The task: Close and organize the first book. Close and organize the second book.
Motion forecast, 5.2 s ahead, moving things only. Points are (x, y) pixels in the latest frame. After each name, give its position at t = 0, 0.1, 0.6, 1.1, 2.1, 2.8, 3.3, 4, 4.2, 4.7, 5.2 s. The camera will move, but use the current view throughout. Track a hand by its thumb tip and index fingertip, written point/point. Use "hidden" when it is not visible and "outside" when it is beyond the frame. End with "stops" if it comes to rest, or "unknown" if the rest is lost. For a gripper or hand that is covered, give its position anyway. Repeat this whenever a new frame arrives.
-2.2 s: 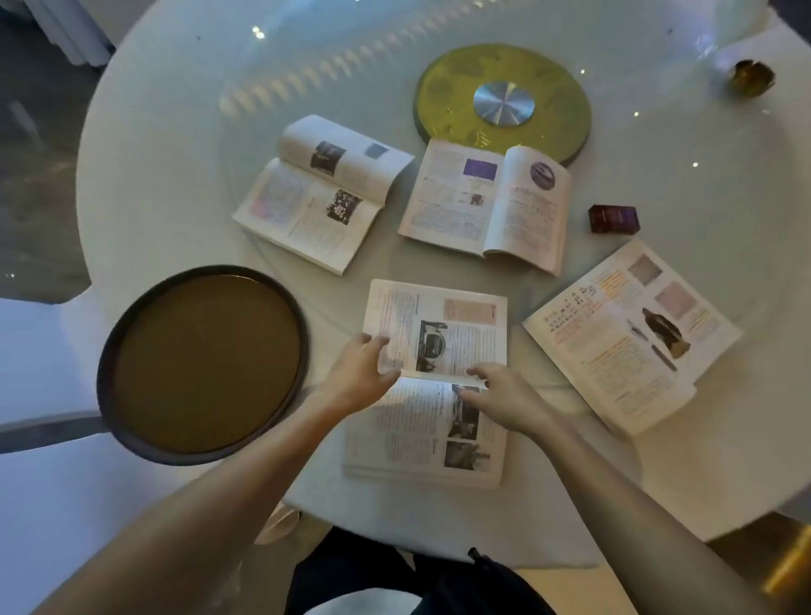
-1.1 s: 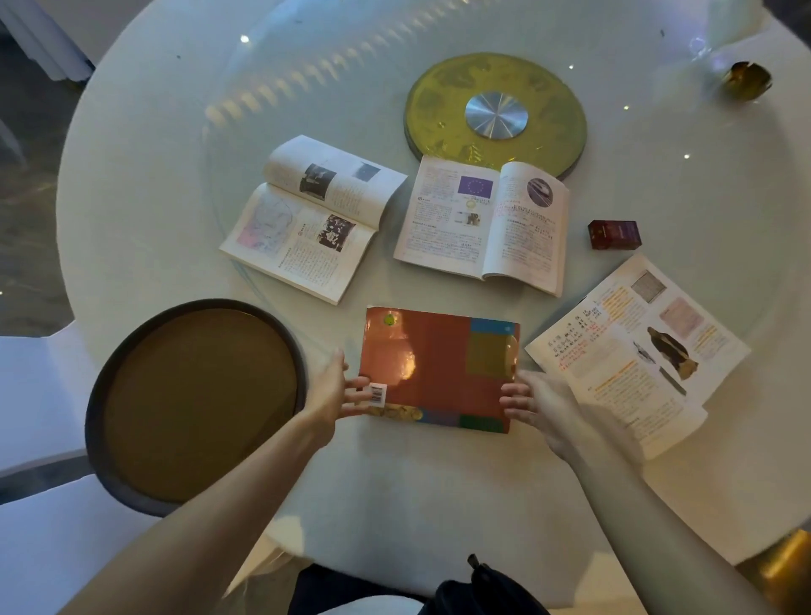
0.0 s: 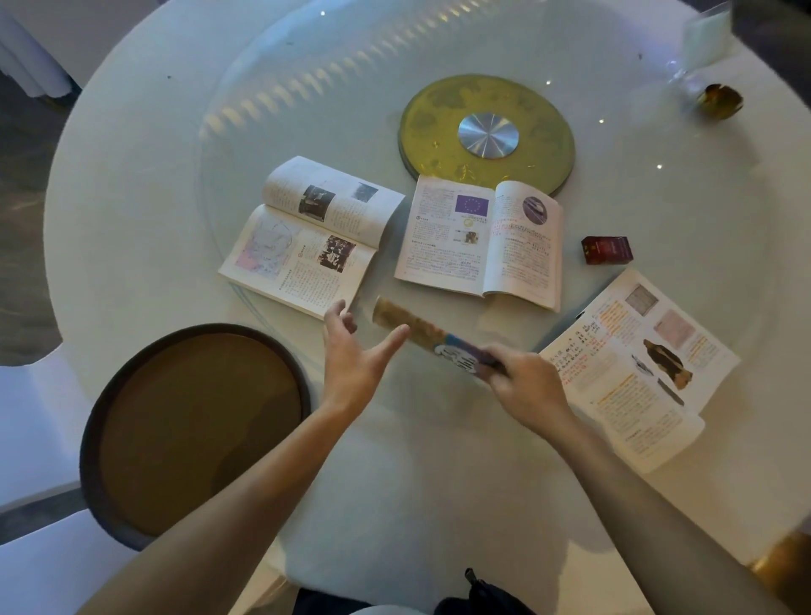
history textbook with golden relief cover: (438, 344) (448, 339) (439, 389) (408, 360) (437, 376) (450, 373) stops
history textbook with horse chariot cover: (640, 366) (640, 366) (640, 366) (640, 366) (640, 366) (640, 366) (632, 368) (619, 368) (602, 368) (594, 385) (565, 411)
left hand: (408, 331)/(350, 301) (405, 331)/(348, 305) (382, 384)/(383, 376) (386, 397)/(386, 385) (394, 383)/(390, 375) (482, 369)/(468, 352) (575, 356)/(553, 342) (596, 305)/(589, 324) (584, 361)/(569, 374) (595, 390)/(577, 389) (542, 375)/(546, 373)
right hand: (481, 365)/(476, 358) (486, 356)/(480, 350) (482, 380)/(479, 375) (487, 394)/(492, 407) (479, 381)/(475, 378) (549, 369)/(549, 366) (669, 423)/(667, 435) (716, 405)/(697, 398) (691, 387)/(681, 393) (662, 399)/(675, 398) (615, 430)/(608, 434)

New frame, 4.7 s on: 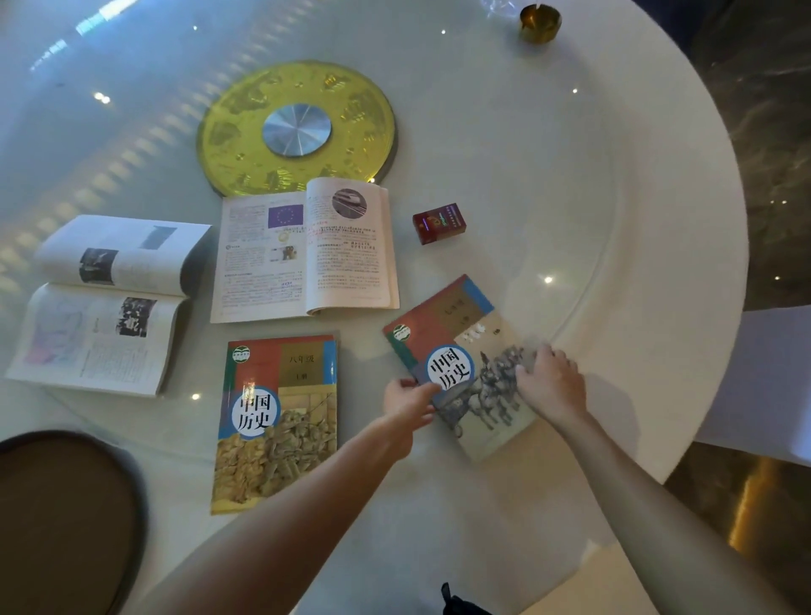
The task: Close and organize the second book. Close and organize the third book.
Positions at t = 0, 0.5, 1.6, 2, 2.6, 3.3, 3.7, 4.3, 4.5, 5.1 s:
history textbook with horse chariot cover: (469, 368) (438, 408) (317, 413) (313, 434) (313, 434) (313, 434) (313, 434) (313, 434) (313, 434) hidden
history textbook with warship cover: (307, 251) (307, 251) (307, 251) (307, 251) (303, 255) (285, 254) (294, 264) (283, 318) (284, 375) (285, 418)
left hand: (439, 388)/(427, 389) (371, 393)/(380, 386) (218, 429)/(223, 417) (208, 338)/(193, 325) (231, 291)/(220, 302) (225, 274)/(231, 253) (287, 314)/(300, 308) (206, 341)/(209, 336) (215, 393)/(216, 389) (214, 444)/(210, 427)
right hand: (520, 371)/(539, 364) (463, 427)/(457, 433) (315, 431)/(328, 422) (339, 327)/(364, 327) (356, 267)/(363, 278) (308, 275)/(312, 265) (302, 274)/(295, 267) (316, 345)/(301, 319) (323, 397)/(312, 387) (322, 445)/(325, 446)

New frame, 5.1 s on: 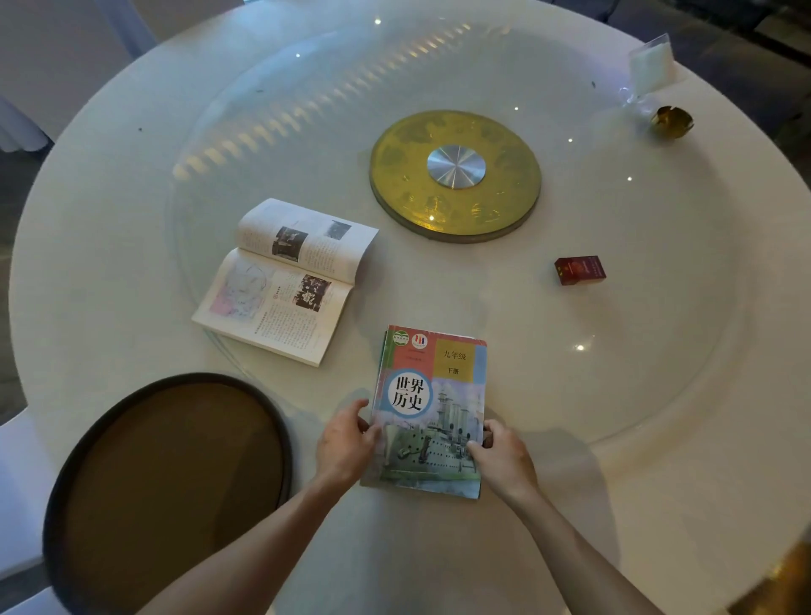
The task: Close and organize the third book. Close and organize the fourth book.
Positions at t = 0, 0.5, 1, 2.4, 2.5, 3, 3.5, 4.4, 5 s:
history textbook with tan, pink and blue cover: (286, 279) (286, 279) (290, 280) (298, 304) (294, 305) (320, 306) (386, 334) (428, 399) (430, 394)
left hand: (382, 418)/(371, 402) (384, 415)/(386, 411) (307, 344)/(297, 353) (280, 316)/(281, 302) (283, 314)/(286, 304) (294, 308)/(311, 307) (345, 358)/(344, 356) (381, 407)/(375, 386) (381, 409)/(388, 416)
right hand: (472, 442)/(472, 444) (478, 428)/(480, 444) (403, 316)/(416, 307) (336, 349)/(311, 319) (323, 355)/(307, 322) (343, 332)/(333, 322) (432, 348)/(408, 337) (471, 445)/(484, 447) (477, 424)/(483, 444)

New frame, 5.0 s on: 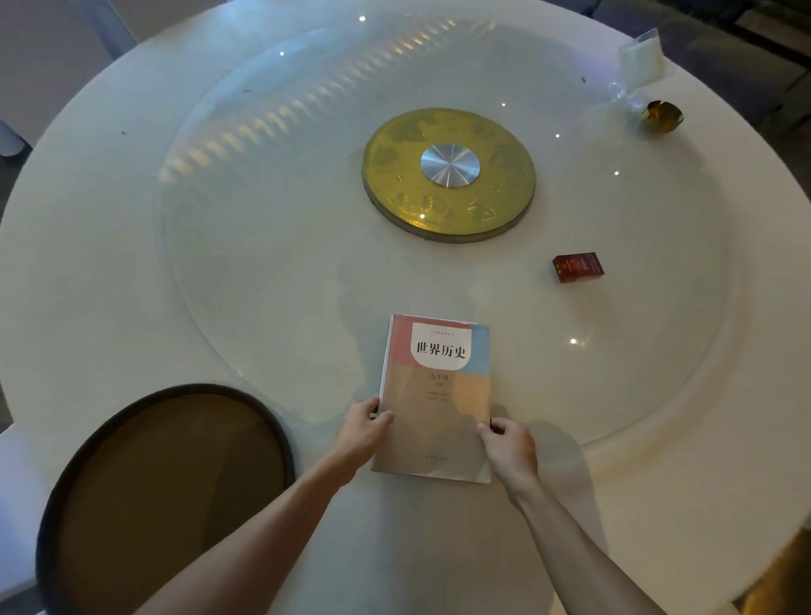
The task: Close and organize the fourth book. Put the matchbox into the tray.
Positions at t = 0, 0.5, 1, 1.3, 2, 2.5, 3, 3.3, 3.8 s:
history textbook with tan, pink and blue cover: (433, 398) (442, 359) stops
small red matchbox: (578, 266) (578, 266) (578, 266) (578, 266) (575, 272) (516, 281) (298, 372) (224, 438) (216, 450)
left hand: (385, 416)/(391, 423) (401, 383)/(406, 379) (460, 311)/(450, 297) (525, 278)/(518, 280) (568, 275)/(565, 273) (492, 282)/(486, 281) (263, 381)/(265, 380) (186, 449)/(190, 442) (185, 451)/(187, 445)
right hand: (482, 428)/(489, 447) (488, 386)/(494, 406) (518, 354)/(519, 358) (581, 295)/(581, 297) (592, 276)/(589, 278) (532, 285)/(532, 283) (318, 374)/(317, 364) (246, 433)/(247, 429) (226, 440)/(239, 436)

